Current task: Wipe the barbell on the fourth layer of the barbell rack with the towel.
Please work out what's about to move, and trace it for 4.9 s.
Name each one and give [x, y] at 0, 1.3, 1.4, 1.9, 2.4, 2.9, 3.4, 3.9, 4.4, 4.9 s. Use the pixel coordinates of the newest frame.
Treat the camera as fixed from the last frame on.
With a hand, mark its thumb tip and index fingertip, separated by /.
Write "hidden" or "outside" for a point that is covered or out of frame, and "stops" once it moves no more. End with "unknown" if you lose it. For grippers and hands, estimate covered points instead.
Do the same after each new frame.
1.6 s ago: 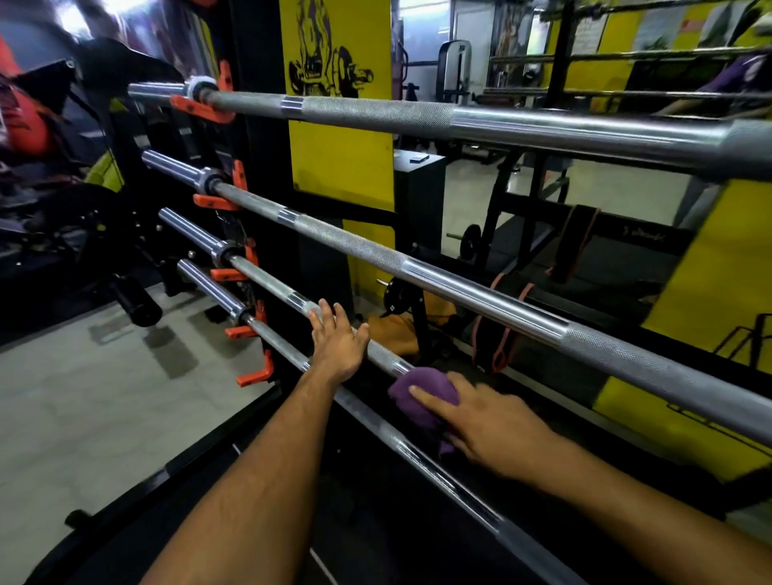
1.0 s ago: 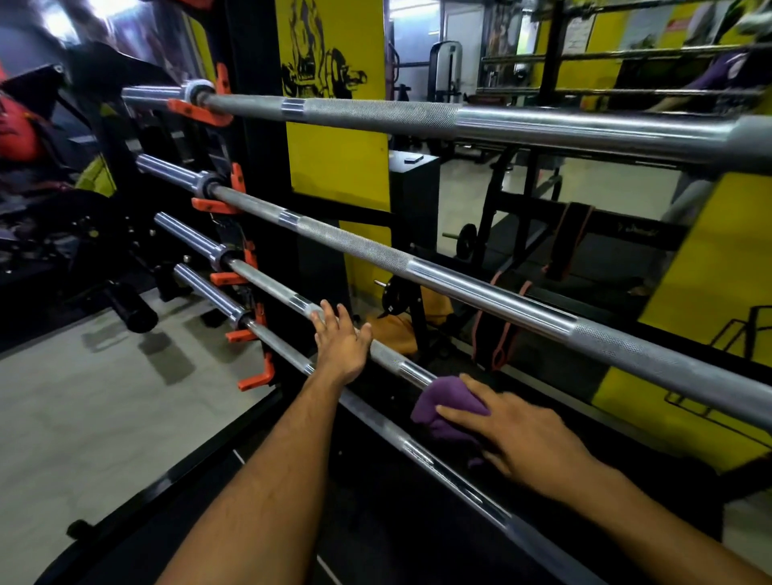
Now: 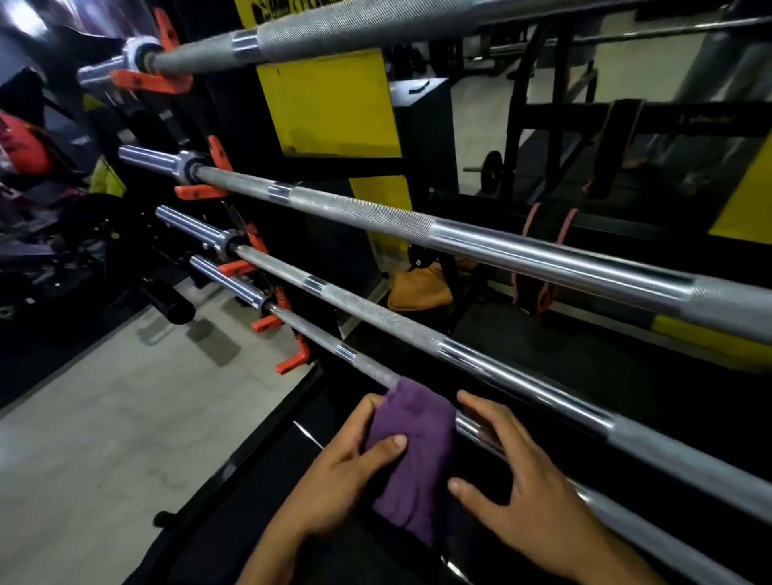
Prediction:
purple towel: [414, 456] [428, 371] [429, 374] [467, 388] [484, 404] [394, 435] [415, 420] [418, 370] [401, 341] [384, 331]
left hand: [406, 441]/[409, 421] [369, 305]/[366, 286] [368, 305]/[365, 286] [367, 305]/[364, 284] [368, 303]/[364, 279] [381, 346]/[400, 322] [390, 387]/[404, 381] [407, 377]/[401, 351] [396, 368]/[386, 337] [386, 328]/[389, 311]
right hand: [447, 484]/[459, 390] [471, 368]/[469, 346] [472, 372]/[470, 344] [498, 384]/[495, 354] [519, 405]/[513, 365] [416, 435]/[413, 432] [427, 436]/[439, 404] [412, 325]/[413, 275] [398, 311]/[382, 294] [377, 344]/[389, 290]

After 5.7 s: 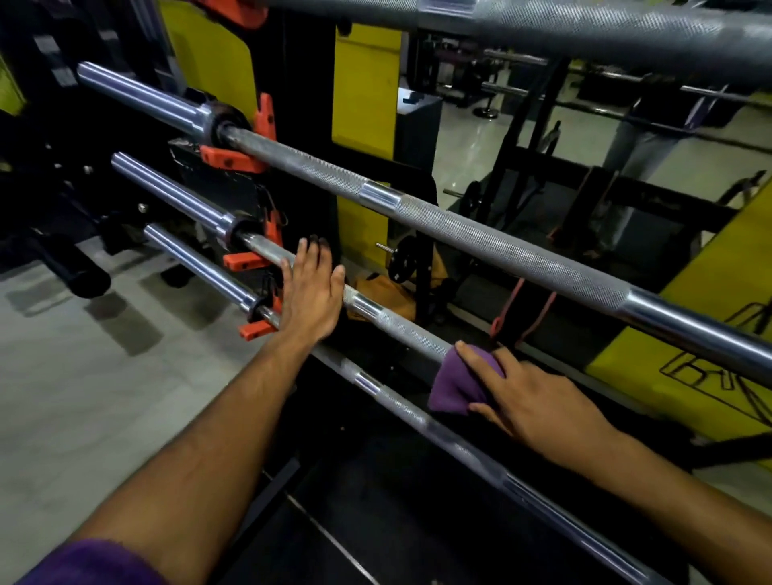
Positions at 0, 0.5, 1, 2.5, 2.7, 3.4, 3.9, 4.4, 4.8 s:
purple towel: [461, 380] [388, 332] [426, 372] [391, 291] [339, 261] [311, 284] [284, 265] [259, 253] [313, 283]
left hand: [337, 268]/[321, 248] [335, 268]/[320, 248] [333, 269]/[321, 247] [262, 248]/[262, 235] [248, 225]/[241, 212] [244, 210]/[247, 225] [243, 205]/[246, 225] [242, 206]/[229, 191] [243, 209]/[238, 204]
right hand: [466, 403]/[461, 337] [408, 347]/[379, 308] [421, 360]/[407, 311] [400, 307]/[384, 262] [351, 281]/[333, 232] [315, 292]/[304, 249] [303, 278]/[279, 239] [267, 262]/[256, 228] [315, 300]/[309, 262]

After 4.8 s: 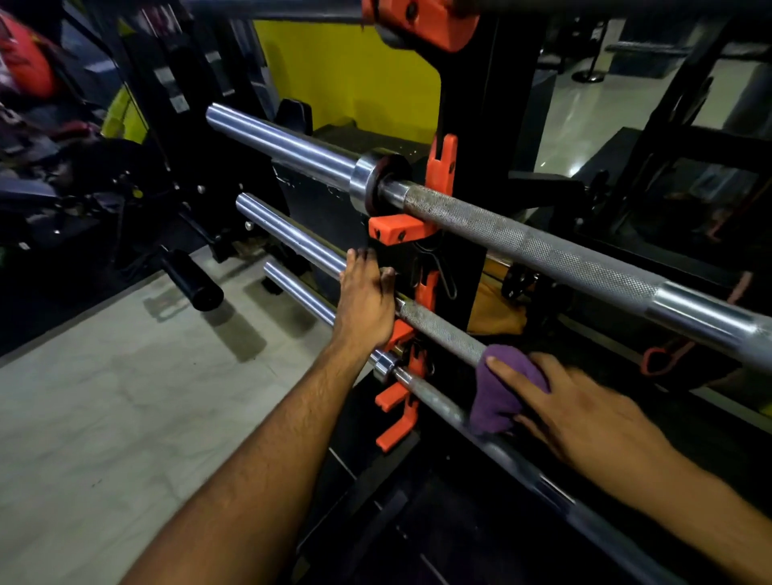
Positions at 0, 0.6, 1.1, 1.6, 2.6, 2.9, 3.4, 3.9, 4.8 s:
purple towel: [502, 386] [431, 345] [554, 541] outside outside [762, 541] outside outside [633, 488]
left hand: [389, 268]/[375, 254] [388, 292]/[382, 266] [563, 518]/[576, 519] outside [531, 394]/[604, 421] [543, 400]/[609, 422] [529, 391]/[604, 426] [526, 391]/[602, 424] [498, 271]/[591, 233]
right hand: [508, 412]/[493, 353] [447, 366]/[437, 320] [551, 545]/[595, 517] outside outside outside outside outside [739, 568]/[699, 500]

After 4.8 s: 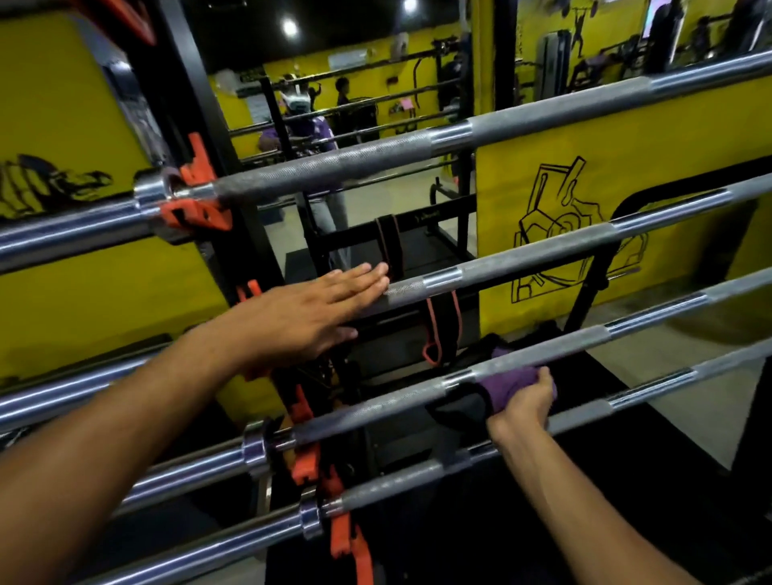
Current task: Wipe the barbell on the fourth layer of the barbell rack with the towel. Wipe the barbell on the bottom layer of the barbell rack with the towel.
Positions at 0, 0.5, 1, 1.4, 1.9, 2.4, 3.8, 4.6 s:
purple towel: [497, 386] [404, 407] [493, 378] [363, 431] [356, 438] [372, 437] hidden hidden
right hand: [545, 369]/[513, 359] [443, 390]/[418, 382] [525, 371]/[492, 354] [398, 407]/[366, 403] [388, 415]/[355, 414] [402, 411]/[371, 411] unknown

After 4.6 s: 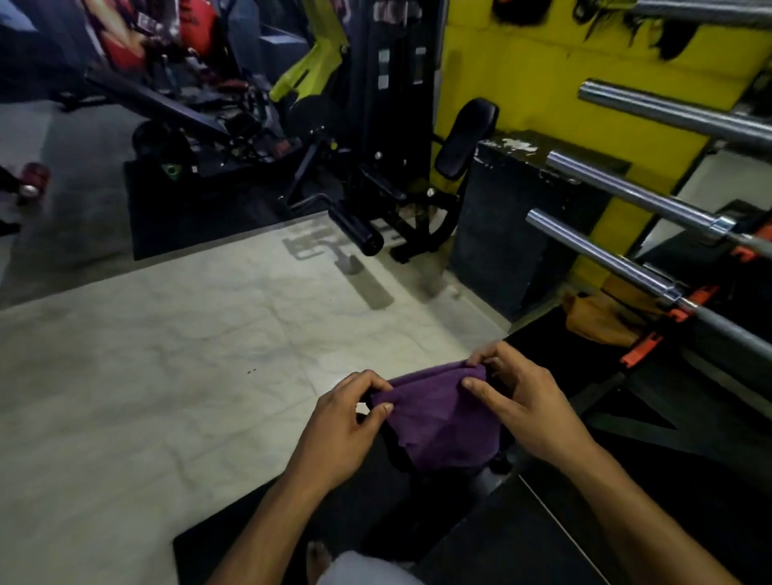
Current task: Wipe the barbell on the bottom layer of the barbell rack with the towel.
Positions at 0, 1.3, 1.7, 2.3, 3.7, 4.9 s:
purple towel: [439, 416] [655, 222] [740, 182] [714, 213] [690, 229] [683, 241]
left hand: [389, 399]/[393, 394] [605, 188]/[633, 170] [659, 189]/[693, 171] [660, 196]/[690, 190] stops
right hand: [466, 376]/[466, 362] [719, 196]/[719, 199] outside [703, 225]/[732, 209] [705, 203]/[707, 215] [721, 250]/[709, 234]

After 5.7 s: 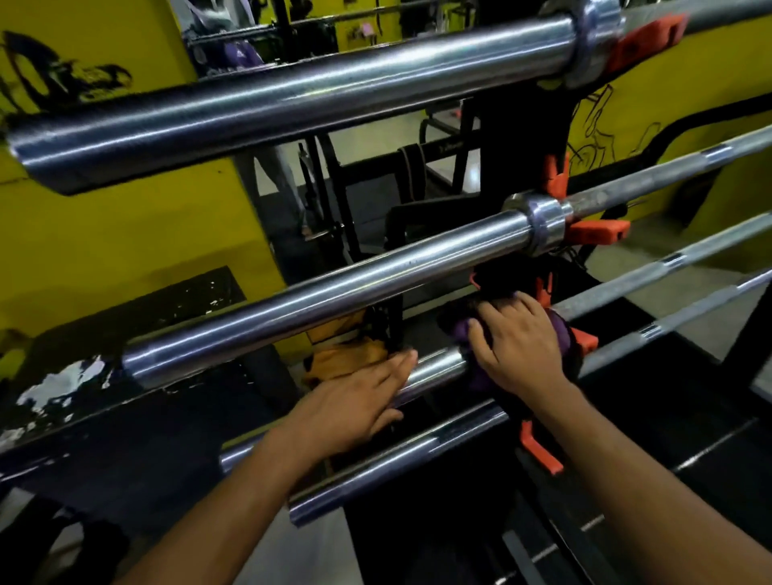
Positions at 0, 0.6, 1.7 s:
purple towel: [501, 344] [467, 359] [505, 380]
left hand: [404, 410]/[413, 344] [379, 417]/[389, 353] [375, 413]/[388, 355]
right hand: [475, 321]/[478, 315] [473, 353]/[473, 337] [539, 365]/[530, 366]

